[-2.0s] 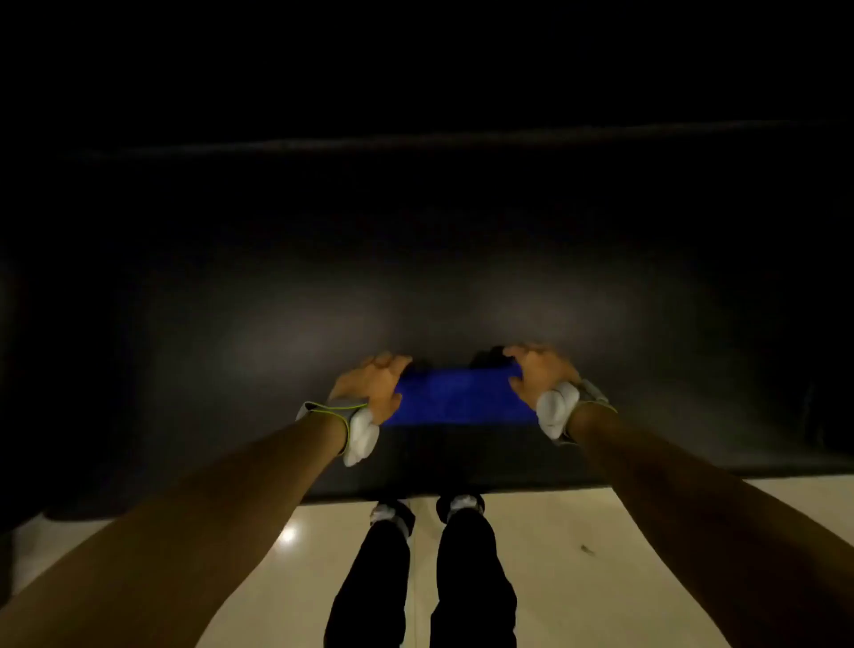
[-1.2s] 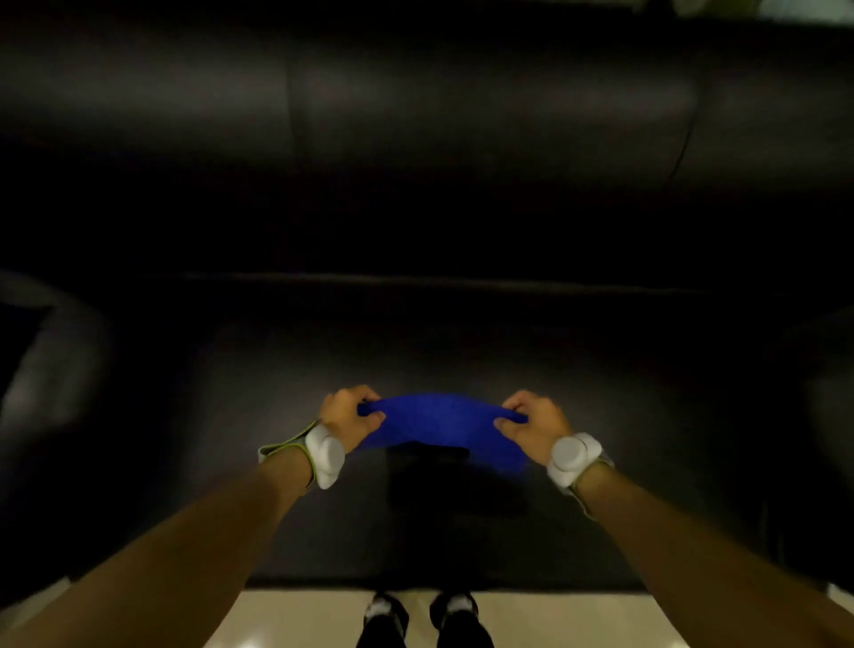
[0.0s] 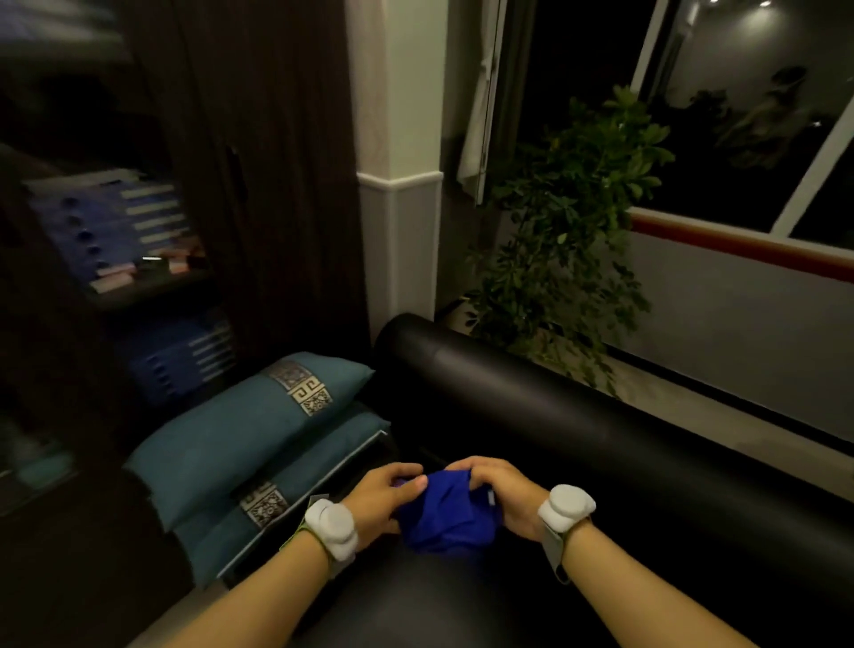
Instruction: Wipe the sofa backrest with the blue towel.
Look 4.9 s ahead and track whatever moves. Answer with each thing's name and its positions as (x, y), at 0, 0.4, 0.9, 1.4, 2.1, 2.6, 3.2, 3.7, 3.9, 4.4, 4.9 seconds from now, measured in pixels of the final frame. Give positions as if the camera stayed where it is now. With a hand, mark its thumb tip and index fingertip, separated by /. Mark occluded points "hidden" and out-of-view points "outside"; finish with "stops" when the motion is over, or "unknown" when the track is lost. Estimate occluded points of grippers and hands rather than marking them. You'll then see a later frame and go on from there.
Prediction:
blue towel: (448, 512) (332, 450) (306, 413) (358, 423) (450, 368) (444, 358) (411, 334) (393, 333) (393, 347) (389, 364) (383, 391)
left hand: (426, 481)/(424, 471) (337, 424)/(336, 397) (311, 390)/(312, 373) (351, 406)/(348, 392) (431, 364)/(425, 357) (434, 371)/(428, 362) (353, 369)/(344, 358) (348, 381)/(346, 378) (348, 382)/(347, 374) (350, 388)/(349, 380) (335, 405)/(332, 399)
right hand: (471, 491)/(444, 478) (335, 451)/(344, 437) (304, 409)/(311, 405) (357, 411)/(366, 414) (443, 358)/(452, 349) (432, 355)/(448, 332) (389, 347)/(403, 321) (379, 352)/(377, 337) (389, 370)/(381, 356) (391, 389)/(382, 377) (385, 416)/(379, 409)

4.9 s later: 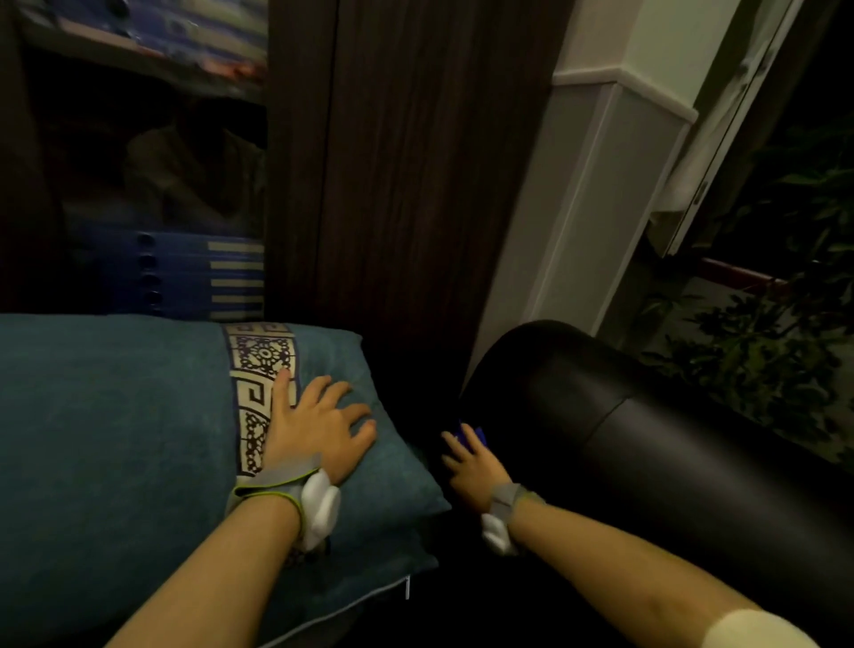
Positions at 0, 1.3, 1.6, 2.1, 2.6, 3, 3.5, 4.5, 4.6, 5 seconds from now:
blue towel: (470, 442) (579, 370) (562, 400) (640, 363) (618, 368) (509, 549) (530, 436) (665, 385) (664, 381) (670, 396)
left hand: (370, 414)/(370, 406) (388, 430)/(386, 410) (388, 431)/(385, 409) (392, 433)/(386, 413) (394, 434)/(386, 413) (392, 430)/(387, 412) (394, 431)/(390, 410) (392, 436)/(401, 374) (405, 432)/(416, 369) (457, 458)/(479, 392)
right hand: (457, 493)/(449, 475) (545, 409)/(545, 369) (527, 459)/(512, 417) (599, 357)/(603, 352) (579, 366)/(589, 341) (518, 626)/(502, 599) (508, 497)/(492, 463) (643, 376)/(638, 367) (628, 386)/(622, 364) (645, 393)/(637, 370)

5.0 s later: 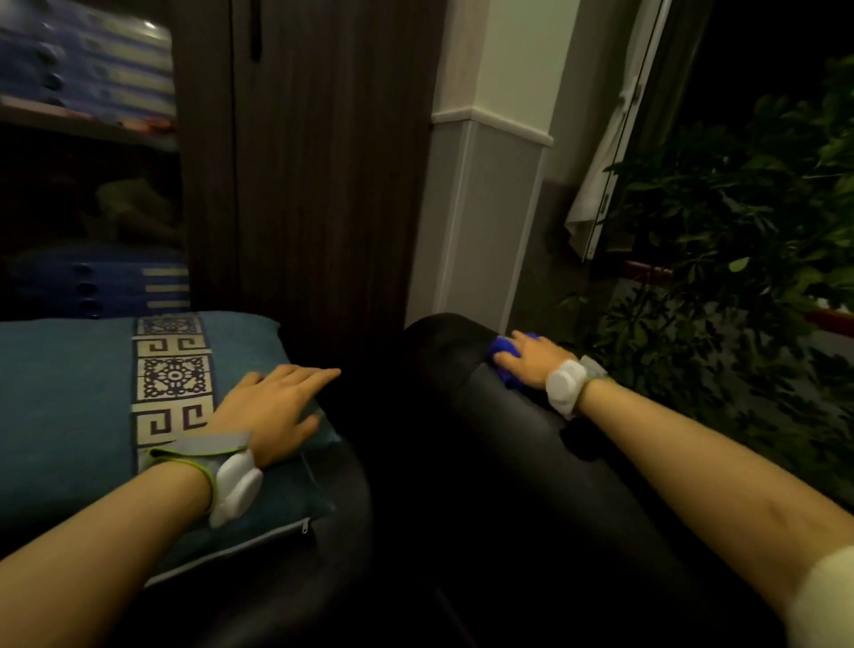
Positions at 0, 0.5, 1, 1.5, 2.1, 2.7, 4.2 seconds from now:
blue towel: (516, 358) (484, 402) (515, 404) (502, 445) (441, 549) (414, 531) (508, 370)
left hand: (322, 408)/(340, 357) (328, 458)/(347, 424) (337, 489)/(359, 464) (347, 502)/(368, 476) (332, 566)/(353, 535) (303, 585)/(323, 556) (480, 412)/(457, 372)
right hand: (493, 357)/(496, 342) (470, 443)/(452, 411) (504, 442)/(489, 412) (484, 507)/(462, 472) (436, 611)/(423, 580) (405, 583)/(392, 551) (504, 353)/(503, 324)

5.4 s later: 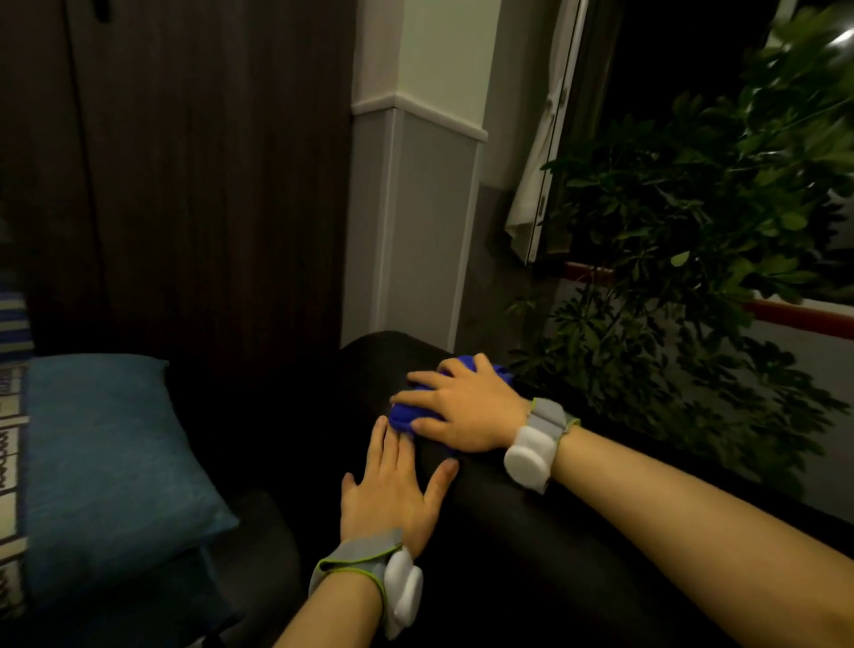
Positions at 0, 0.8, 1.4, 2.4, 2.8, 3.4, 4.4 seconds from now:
blue towel: (447, 393) (462, 376) (509, 373) (350, 347) (338, 358) (318, 436) (387, 369)
left hand: (447, 459)/(402, 419) (452, 457)/(409, 407) (452, 455)/(406, 403) (214, 451)/(199, 464) (210, 454)/(208, 472) (197, 469)/(202, 477) (196, 487)/(210, 491)
right hand: (411, 423)/(395, 394) (448, 371)/(444, 351) (500, 366)/(494, 361) (314, 371)/(319, 365) (322, 370)/(339, 349) (304, 496)/(296, 471) (355, 399)/(361, 366)

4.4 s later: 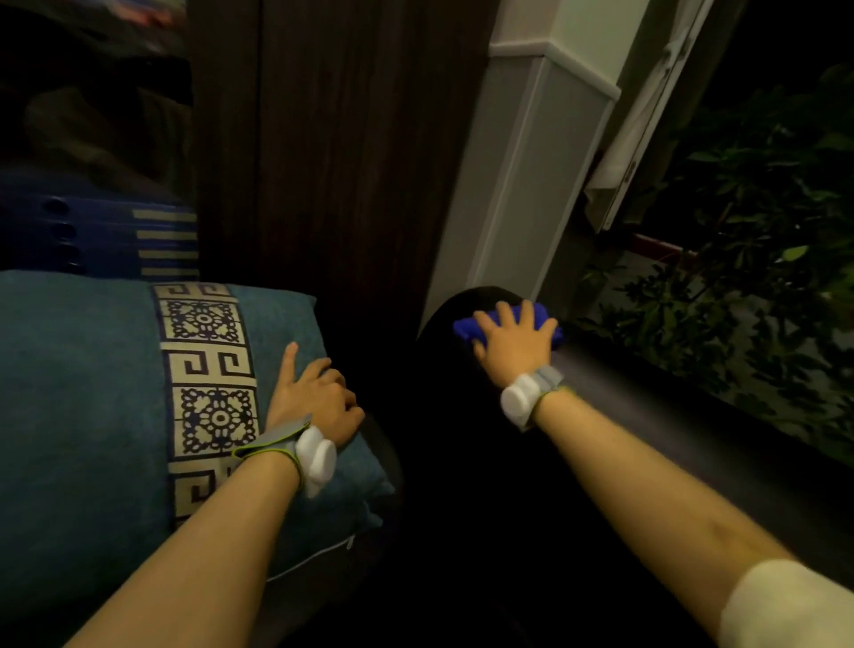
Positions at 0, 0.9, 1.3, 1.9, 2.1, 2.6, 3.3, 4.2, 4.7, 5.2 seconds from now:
blue towel: (507, 325) (501, 392) (507, 406) (504, 496) (569, 385) (520, 445) (448, 591) outside outside (518, 524)
left hand: (359, 402)/(355, 406) (361, 401)/(352, 407) (367, 409)/(361, 394) (398, 492)/(414, 447) (407, 510)/(425, 455) (424, 584)/(443, 535) outside outside/(387, 583) outside/(386, 584) outside/(394, 602)
right hand: (477, 347)/(480, 318) (470, 431)/(461, 401) (489, 439)/(472, 407) (500, 542)/(479, 513) (550, 422)/(540, 382) (497, 489)/(484, 454) outside/(425, 630) outside outside (540, 572)/(540, 569)

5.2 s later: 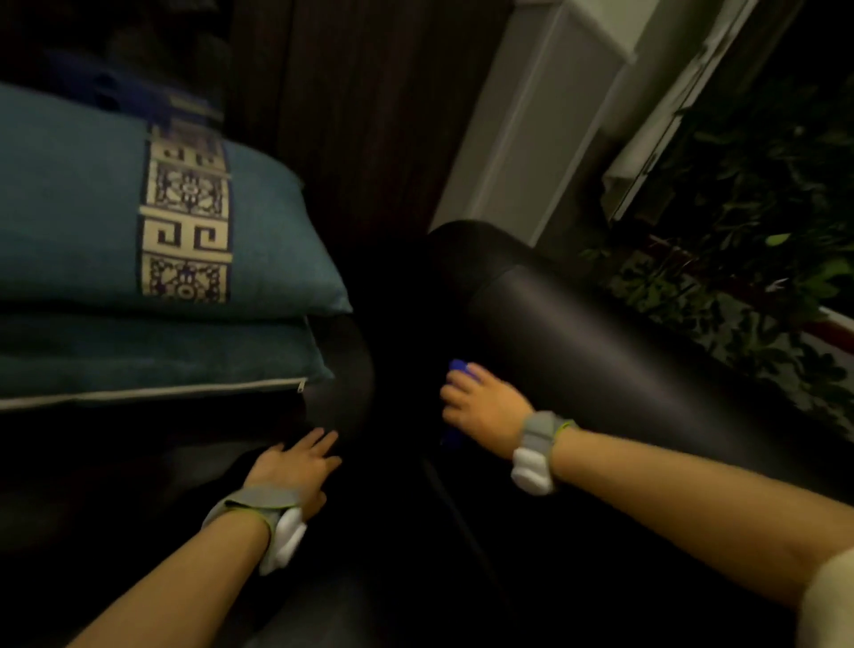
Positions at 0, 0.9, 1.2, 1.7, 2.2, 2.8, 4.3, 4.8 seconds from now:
blue towel: (458, 395) (639, 334) (652, 327) (607, 315) (627, 323) (557, 263) (555, 285) (635, 297)
left hand: (321, 490)/(343, 451) (577, 348)/(580, 308) (578, 353)/(579, 313) (567, 340)/(579, 305) (580, 335)/(583, 305) (592, 332)/(582, 303) (504, 418)/(527, 367) (545, 400)/(559, 343)
right hand: (468, 433)/(470, 436) (650, 340)/(633, 302) (650, 336)/(644, 298) (621, 325)/(605, 292) (643, 338)/(626, 302) (564, 273)/(559, 252) (557, 279)/(555, 267) (620, 308)/(634, 283)

